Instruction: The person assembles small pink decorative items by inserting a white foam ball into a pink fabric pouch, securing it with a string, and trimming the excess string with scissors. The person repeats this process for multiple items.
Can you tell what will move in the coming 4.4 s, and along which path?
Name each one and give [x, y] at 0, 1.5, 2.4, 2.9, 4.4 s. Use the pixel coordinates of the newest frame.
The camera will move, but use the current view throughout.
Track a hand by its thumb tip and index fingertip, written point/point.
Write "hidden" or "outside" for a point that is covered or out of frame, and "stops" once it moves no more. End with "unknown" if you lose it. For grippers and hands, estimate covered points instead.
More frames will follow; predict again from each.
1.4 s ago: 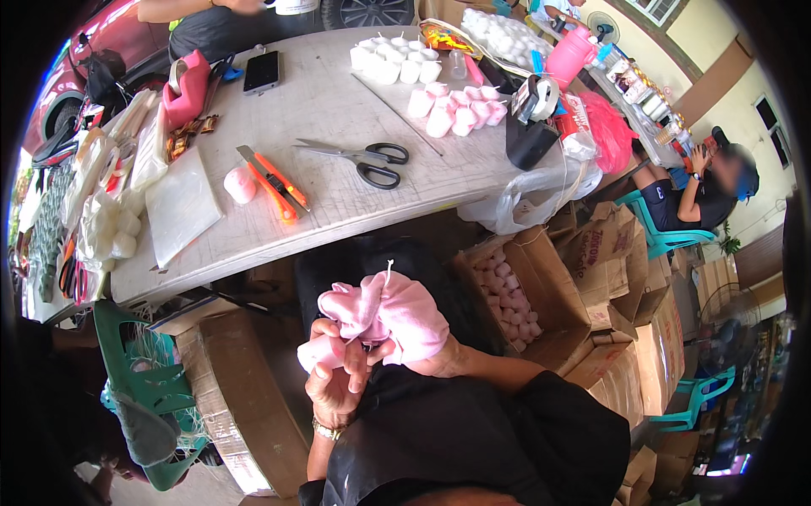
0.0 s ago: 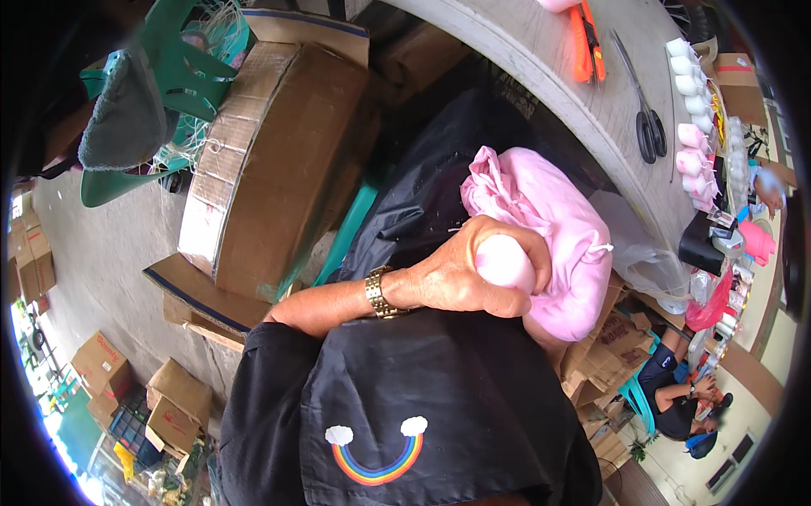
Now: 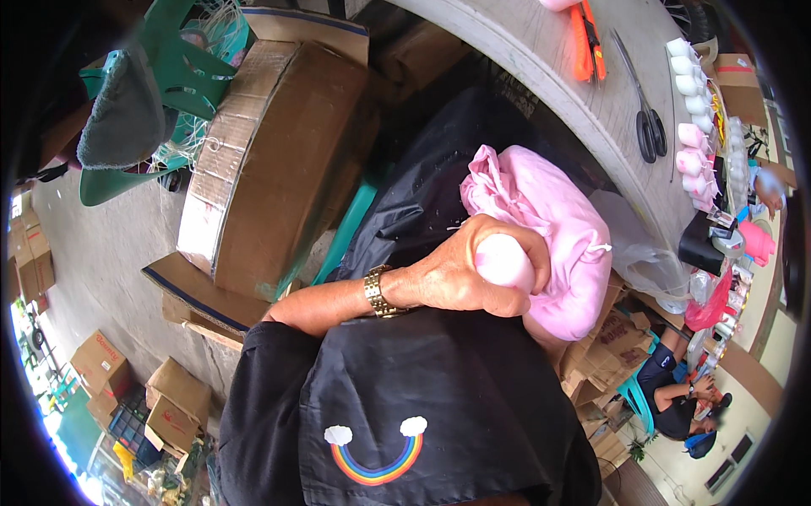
pink cloth: [551, 228] [532, 231] [532, 229] [530, 228] [469, 192]
small pink candle: [504, 263] [489, 275] [471, 265] [471, 260] [486, 136]
left hand: [523, 315]/[533, 293] [492, 328]/[505, 313] [476, 316]/[493, 300] [473, 309]/[488, 293] [526, 163]/[513, 141]
right hand: [545, 260]/[546, 226] [502, 253]/[501, 225] [490, 248]/[493, 222] [496, 245]/[499, 222] [660, 118]/[662, 116]

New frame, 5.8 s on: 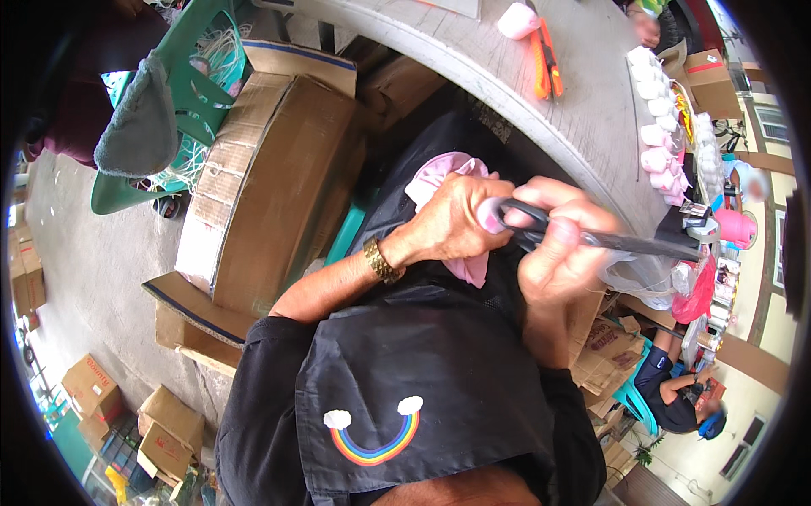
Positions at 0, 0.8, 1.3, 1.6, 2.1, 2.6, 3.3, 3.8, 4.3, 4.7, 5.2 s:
black-handled scissors: [585, 237] [489, 208] [447, 242] [490, 216] [463, 252] [458, 245] [482, 234] [486, 224] [520, 220] [606, 137] [597, 114]
small pink candle: [490, 215] [451, 192] [429, 186] [420, 183] [398, 177] [402, 173] [424, 189] [440, 193] [438, 194] [462, 118] [501, 16]
piece of white wick string: hidden [428, 134] [416, 153] [427, 150] [454, 143] [432, 119] hidden hidden hidden [473, 81] outside
left hand: [502, 231]/[499, 219] [463, 209]/[459, 182] [435, 199]/[431, 173] [418, 167]/[422, 155] [407, 153]/[438, 144] [415, 141]/[435, 132] [422, 147]/[482, 148] [443, 154]/[506, 156] [449, 155]/[496, 154] [467, 132]/[474, 63] [506, 32]/outside
right hand: [604, 240]/[598, 217] [490, 203]/[476, 204] [478, 250]/[449, 228] [488, 271]/[475, 212] [457, 294]/[458, 244] [455, 286]/[457, 242] [476, 292]/[473, 236] [474, 280]/[479, 222] [509, 262]/[510, 211] [608, 159]/[621, 138] [601, 140]/[611, 119]

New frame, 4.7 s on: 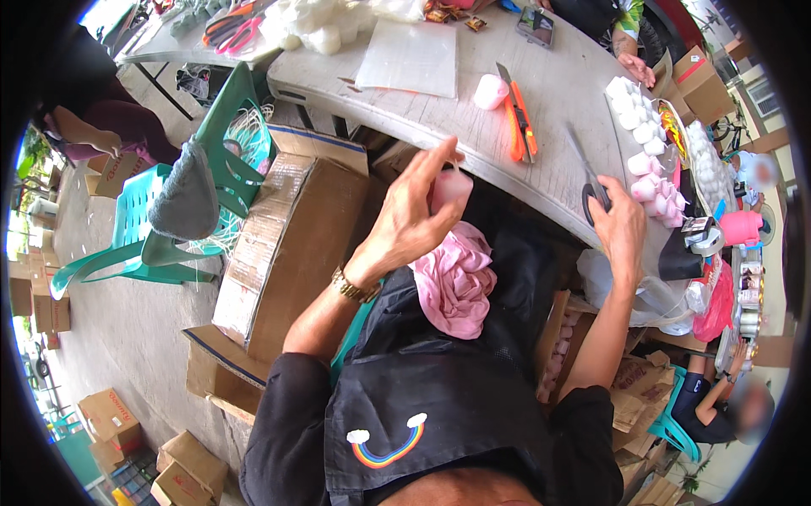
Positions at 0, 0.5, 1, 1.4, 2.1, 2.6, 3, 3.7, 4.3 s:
black-handled scissors: [590, 180] [579, 160] [583, 165] stops
small pink candle: [450, 191] [475, 90] stops
piece of white wick string: [455, 157] [427, 55] [492, 178] [494, 200] [518, 235] [506, 234] [497, 237] [491, 239] [483, 239]
left hand: [455, 203]/[454, 141] [482, 103]/[455, 54] [521, 210]/[529, 191] [492, 217]/[499, 191] [487, 260]/[506, 234] [489, 243]/[499, 244] [486, 247]/[493, 236] [486, 246]/[483, 242] [476, 243]/[474, 238]
right hand: [596, 200]/[605, 177] [588, 183]/[593, 161] [539, 192]/[525, 164] [527, 215]/[518, 202] [547, 215]/[541, 211] [517, 225]/[522, 223] [500, 243]/[510, 243] [496, 246]/[503, 239] [495, 241]/[496, 233]

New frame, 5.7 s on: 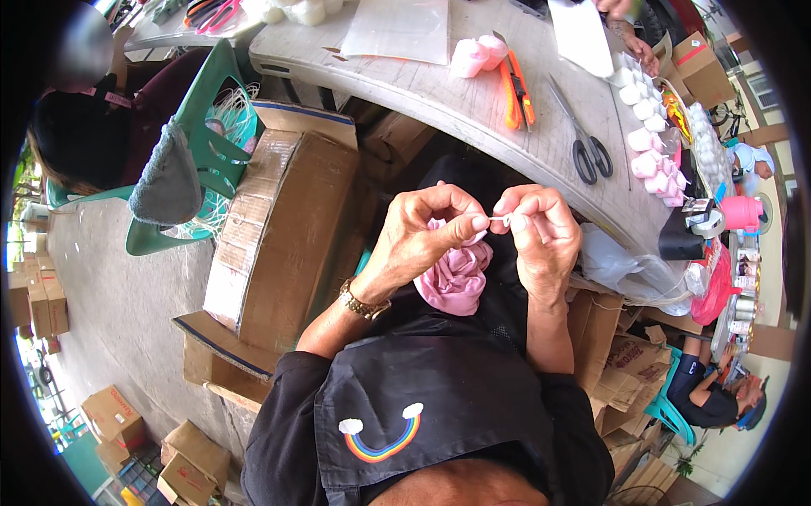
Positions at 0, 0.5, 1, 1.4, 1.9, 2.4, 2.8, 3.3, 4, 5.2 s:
pink cloth: [454, 275] [454, 275] [454, 275] [454, 275] [454, 275] [454, 275] [454, 275] [454, 275] [454, 275] [452, 254]
small pink candle: [490, 52] [490, 52] [490, 52] [490, 52] [509, 93] [530, 156] [517, 158] [483, 89] stops
piece of white wick string: [498, 219] [495, 221] [482, 212] [510, 206] [527, 209] [563, 196] [566, 186] [587, 206] hidden hidden
left hand: [485, 222]/[477, 223] [477, 214]/[470, 220] [459, 202]/[449, 205] [496, 200]/[483, 194] [493, 59]/[494, 37] [489, 123]/[545, 138] [503, 150]/[519, 132] [471, 122]/[458, 66] [340, 176]/[341, 157] [412, 245]/[411, 250]
right hand: [511, 216]/[516, 211] [508, 224]/[524, 225] [518, 227]/[528, 222] [503, 214]/[510, 197] [541, 211]/[541, 205] [569, 197]/[581, 193] [564, 193]/[578, 190] [586, 205]/[590, 202] [573, 327]/[570, 321] [562, 313]/[546, 308]

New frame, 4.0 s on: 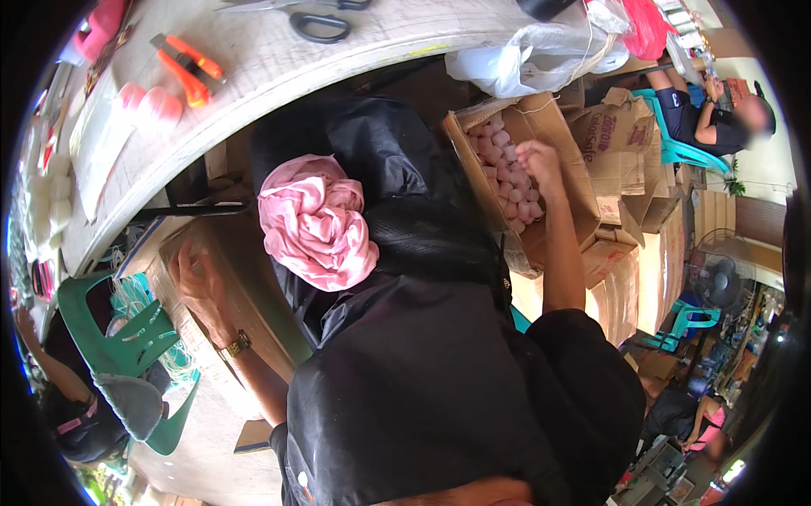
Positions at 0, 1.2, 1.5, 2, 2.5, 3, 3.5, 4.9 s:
pink cloth: [316, 221] [317, 225] [316, 222] [289, 225] [281, 237] [307, 228] [321, 239] [302, 264]
small pink candle: hidden hidden hidden hidden hidden [503, 117] [423, 139] [331, 237]
left hand: [202, 253]/[190, 241] [281, 256]/[288, 256] [299, 258]/[290, 263] [187, 311]/[206, 273] [190, 272]/[220, 236] [268, 244]/[280, 196] [311, 267]/[300, 272] [293, 277]/[303, 222]
right hand: [524, 151]/[516, 148] [505, 144]/[487, 151] [470, 145]/[474, 148] [494, 154]/[494, 157] [507, 140]/[513, 146] [537, 98]/[474, 110] [472, 116]/[392, 117] [372, 186]/[332, 143]

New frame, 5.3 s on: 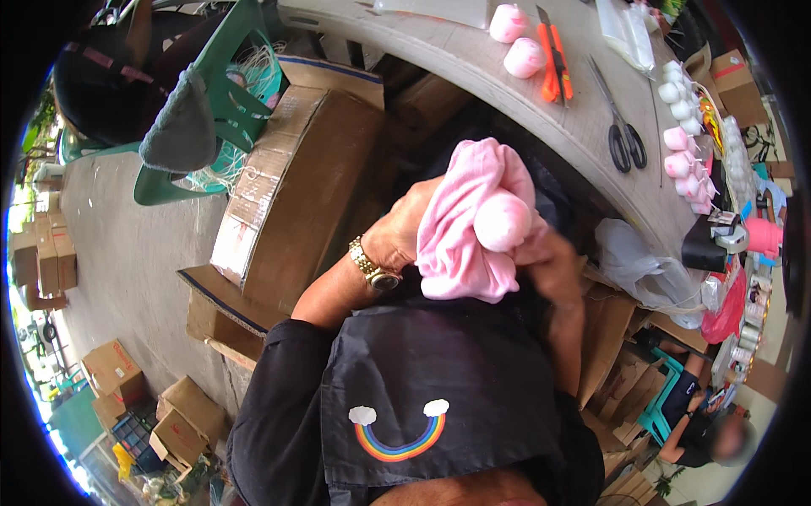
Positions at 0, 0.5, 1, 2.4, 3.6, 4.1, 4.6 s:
pink cloth: [471, 221] [528, 210] [501, 220] [505, 203] [459, 208] [482, 208] [479, 224]
small pink candle: [502, 220] hidden hidden hidden [489, 208] [511, 214] hidden
left hand: [466, 202]/[486, 184] [515, 186]/[518, 221] [490, 176]/[514, 192] [498, 199]/[504, 223] [462, 171]/[474, 184] [493, 205]/[502, 190] [466, 262]/[458, 250]
right hand: [519, 263]/[516, 235] [514, 206]/[540, 216] [490, 223]/[514, 224] [520, 168]/[528, 178] [512, 214]/[495, 193] [521, 215]/[505, 206] [502, 223]/[502, 224]

